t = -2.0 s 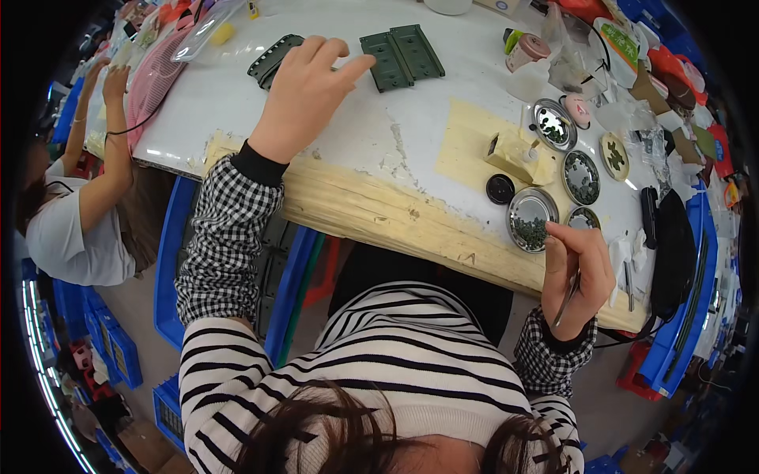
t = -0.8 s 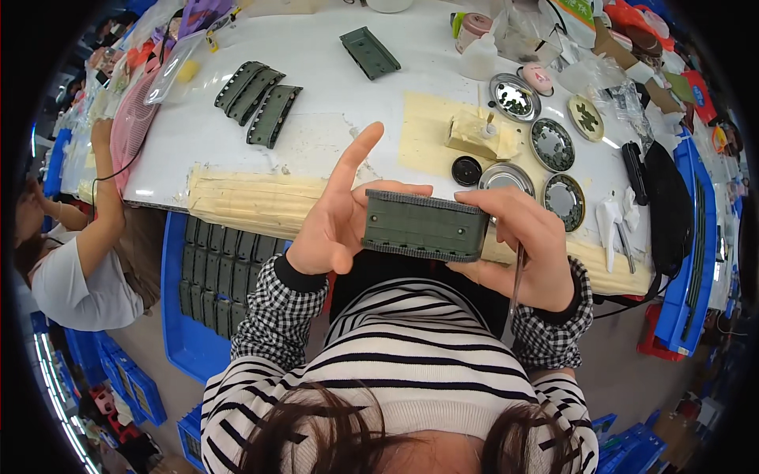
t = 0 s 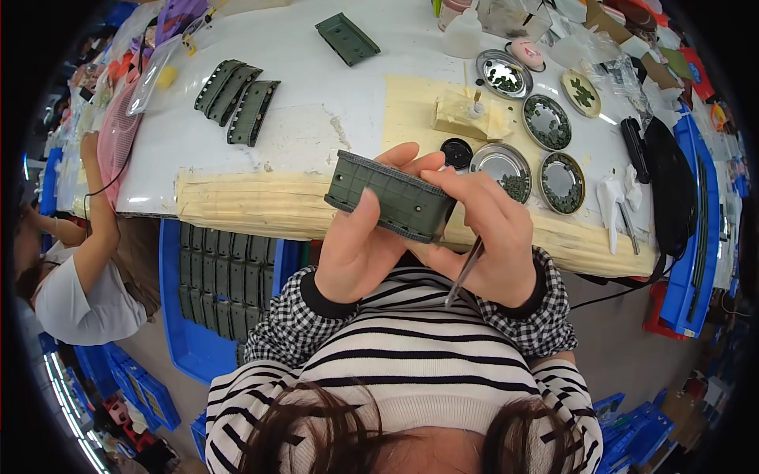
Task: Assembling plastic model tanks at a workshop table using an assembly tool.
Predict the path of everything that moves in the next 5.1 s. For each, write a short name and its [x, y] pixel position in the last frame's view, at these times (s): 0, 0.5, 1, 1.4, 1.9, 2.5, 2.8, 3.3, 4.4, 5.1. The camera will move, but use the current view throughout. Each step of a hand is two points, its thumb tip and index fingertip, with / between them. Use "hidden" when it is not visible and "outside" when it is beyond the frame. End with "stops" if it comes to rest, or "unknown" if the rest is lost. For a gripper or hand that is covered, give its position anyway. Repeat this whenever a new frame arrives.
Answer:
dark green model tank hull: [391, 197] [383, 195] [395, 204] [407, 204] [417, 207] [413, 207] [412, 207] [382, 191] [375, 190] [375, 191]
metal tweezers: [466, 268] [559, 210] [538, 192] [544, 208] [493, 230] [516, 211] [517, 208] [529, 174] [503, 246] [506, 239]
left hand: [363, 185]/[409, 144] [392, 186]/[401, 160] [399, 187]/[407, 165] [415, 188]/[428, 193] [422, 189]/[436, 200] [412, 185]/[435, 191] [416, 188]/[435, 194] [387, 187]/[350, 124] [363, 162]/[380, 150] [367, 166]/[384, 152]
right hand: [418, 242]/[432, 177] [565, 184]/[522, 179] [499, 183]/[499, 172] [499, 201]/[498, 178] [458, 235]/[453, 198] [486, 202]/[464, 184] [490, 193]/[462, 185] [497, 156]/[482, 153] [474, 246]/[449, 221] [467, 226]/[447, 212]

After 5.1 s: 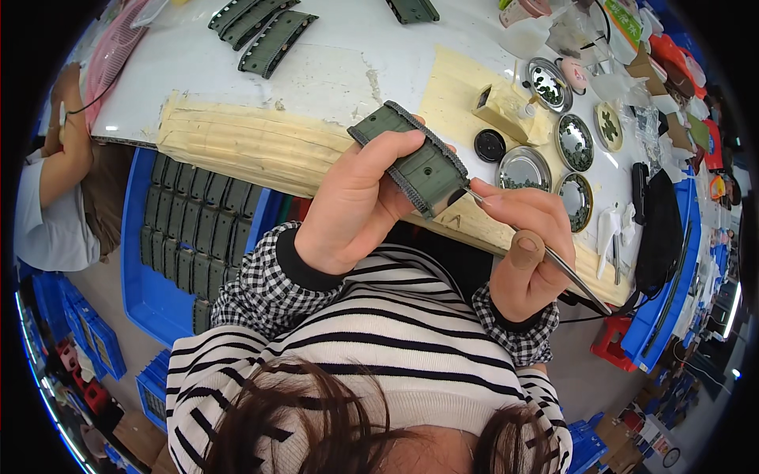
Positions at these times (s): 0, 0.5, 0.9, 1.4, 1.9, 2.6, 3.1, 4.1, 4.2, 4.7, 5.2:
dark green model tank hull: [409, 160] [411, 164] [410, 164] [417, 170] [418, 172] [406, 157] [425, 169] [460, 203] [460, 203] [461, 204] [437, 162]
metal tweezers: [542, 248] [531, 260] [528, 261] [526, 279] [525, 279] [594, 234] [558, 206] [554, 231] [553, 233] [550, 233] [570, 195]
left hand: [411, 131]/[424, 121] [405, 136]/[419, 131] [406, 137]/[420, 131] [412, 136]/[432, 129] [413, 139]/[437, 135] [406, 133]/[426, 125] [435, 152]/[430, 103] [448, 153]/[464, 186] [448, 153]/[467, 185] [448, 155]/[467, 186] [420, 147]/[441, 107]
right hand: [505, 224]/[489, 204] [481, 236]/[480, 206] [475, 237]/[479, 206] [469, 272]/[481, 229] [472, 268]/[477, 229] [560, 207]/[555, 192] [524, 186]/[524, 178] [511, 213]/[499, 187] [507, 214]/[497, 185] [500, 212]/[494, 187] [543, 166]/[524, 159]

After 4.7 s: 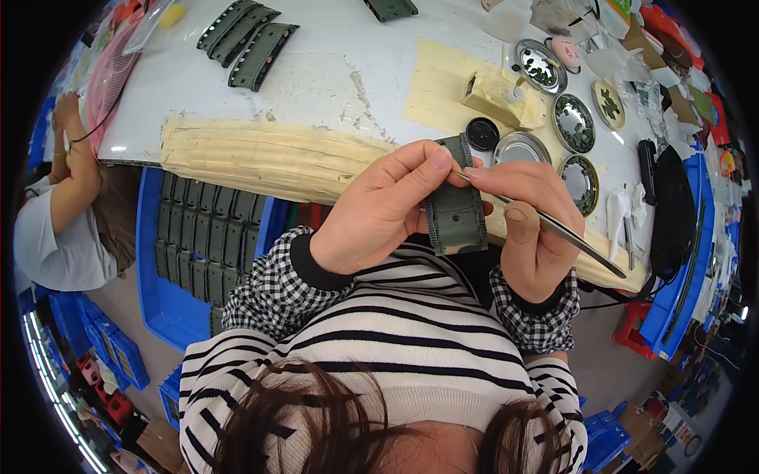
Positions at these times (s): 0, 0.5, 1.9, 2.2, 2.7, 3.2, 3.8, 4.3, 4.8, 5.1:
dark green model tank hull: [453, 197] [426, 156] [432, 141] [429, 140] [424, 139] [423, 139] [428, 139] [434, 130] [424, 94] [430, 101]
metal tweezers: [546, 219] [569, 178] [545, 230] [542, 230] [541, 222] [541, 218] [531, 248] [583, 226] [555, 224] [552, 218]
left hand: [435, 147]/[458, 178] [404, 143]/[426, 100] [404, 128]/[423, 88] unknown
right hand: [491, 201]/[481, 175] [538, 150]/[518, 144] [495, 203]/[478, 188] [489, 203]/[476, 187] [488, 201]/[474, 185] [480, 198]/[470, 183] [469, 221]/[469, 193] [603, 258]/[551, 174] [536, 204]/[519, 169] [526, 181]/[516, 141]

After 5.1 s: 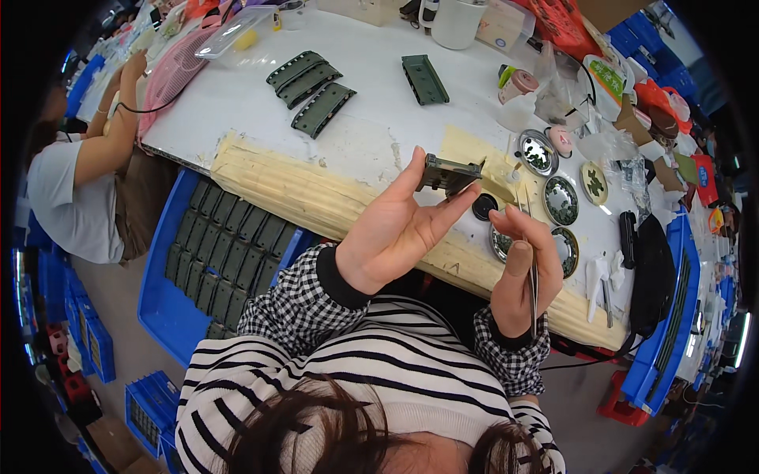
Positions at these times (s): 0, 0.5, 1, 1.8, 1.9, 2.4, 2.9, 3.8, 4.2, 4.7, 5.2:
dark green model tank hull: [451, 175] [458, 184] [448, 185] [449, 186] [449, 186] [450, 187] [459, 180] [465, 263] [424, 253] [416, 228] [439, 237]
metal tweezers: [531, 265] [532, 261] [519, 292] [514, 292] [513, 291] [516, 288] [538, 248] [515, 260] [591, 239] [575, 199] [555, 274]
left hand: [412, 150]/[455, 160] [418, 157]/[446, 154] [426, 171]/[414, 133] unknown
right hand: [513, 237]/[509, 210] [501, 243]/[517, 211] [474, 277]/[487, 240] [470, 274]/[480, 238] [469, 273]/[479, 239] [471, 278]/[481, 239] [510, 223]/[516, 200] [475, 252]/[491, 226] [583, 212]/[580, 200] [561, 192]/[565, 192] [512, 237]/[514, 223]

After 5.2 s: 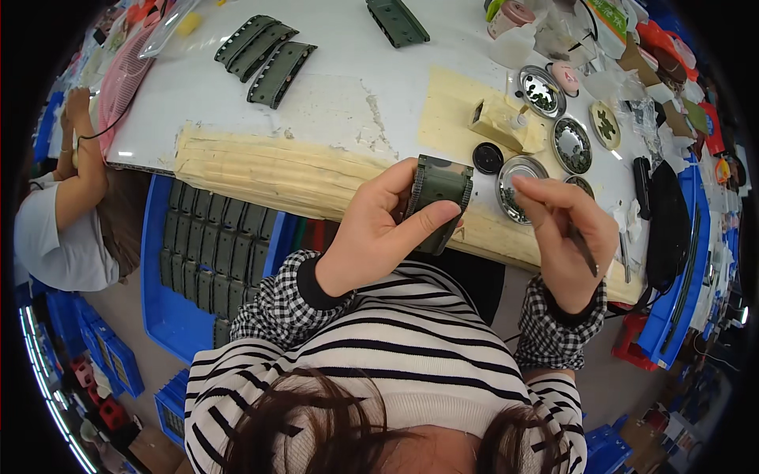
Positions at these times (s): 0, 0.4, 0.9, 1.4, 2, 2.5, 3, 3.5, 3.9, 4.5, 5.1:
dark green model tank hull: [438, 201] [443, 209] [443, 209] [444, 211] [422, 207] [421, 212] [424, 217] [442, 223] [430, 214] [439, 219] [447, 217]
metal tweezers: [578, 241] [542, 236] [521, 251] [498, 276] [602, 225] [591, 205] [575, 211] [518, 276] [483, 283] [492, 255] [495, 265]
left hand: [449, 208]/[452, 178] [450, 223]/[451, 190] [451, 229]/[452, 195] [451, 229]/[453, 198] [437, 203]/[439, 179] [436, 208]/[438, 186] [435, 204]/[419, 133] [455, 205]/[471, 221] [447, 203]/[460, 203] [442, 233]/[445, 149] [448, 235]/[449, 153]
right hand: [524, 196]/[527, 180] [486, 197]/[493, 181] [488, 195]/[493, 179] [488, 213]/[486, 187] [587, 210]/[593, 204] [584, 201]/[587, 194] [580, 204]/[582, 195] [480, 225]/[481, 206] [471, 216]/[474, 203] [461, 194]/[468, 179] [463, 200]/[465, 186]

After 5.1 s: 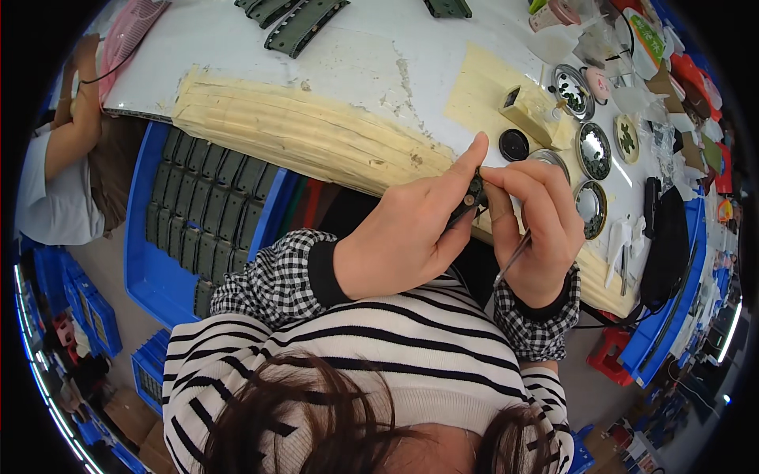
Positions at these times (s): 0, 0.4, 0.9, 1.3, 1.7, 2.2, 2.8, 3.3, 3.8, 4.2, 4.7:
dark green model tank hull: [468, 199] [475, 195] [451, 194] [445, 210] [448, 210] [460, 185] [454, 190] [452, 186] [464, 175] [375, 72] [348, 17]
metal tweezers: [514, 257] [508, 271] [572, 133] [611, 222] [610, 223] [578, 149] [595, 230] [618, 208] [566, 150] [614, 217] [614, 259]
thin glue applicator needle: [560, 104] [560, 104] [552, 103] [548, 163] [547, 162] [559, 112] [530, 169] [573, 139] [559, 108] stops
left hand: [465, 217]/[482, 132] [461, 215]/[488, 139] [458, 152]/[487, 141] [446, 147]/[497, 154] [446, 150]/[497, 156] [463, 147]/[483, 119] [476, 205]/[501, 151] [474, 203]/[490, 148] [440, 168]/[469, 150] [404, 98]/[379, 46] [376, 18]/outside
right hand: [489, 183]/[495, 169] [482, 199]/[492, 173] [561, 130]/[562, 102] [576, 160]/[556, 148] [577, 156]/[549, 151] [565, 122]/[569, 109] [549, 162]/[542, 153] [591, 138]/[578, 129] [561, 126]/[567, 107] [594, 163]/[606, 145] [600, 205]/[604, 194]

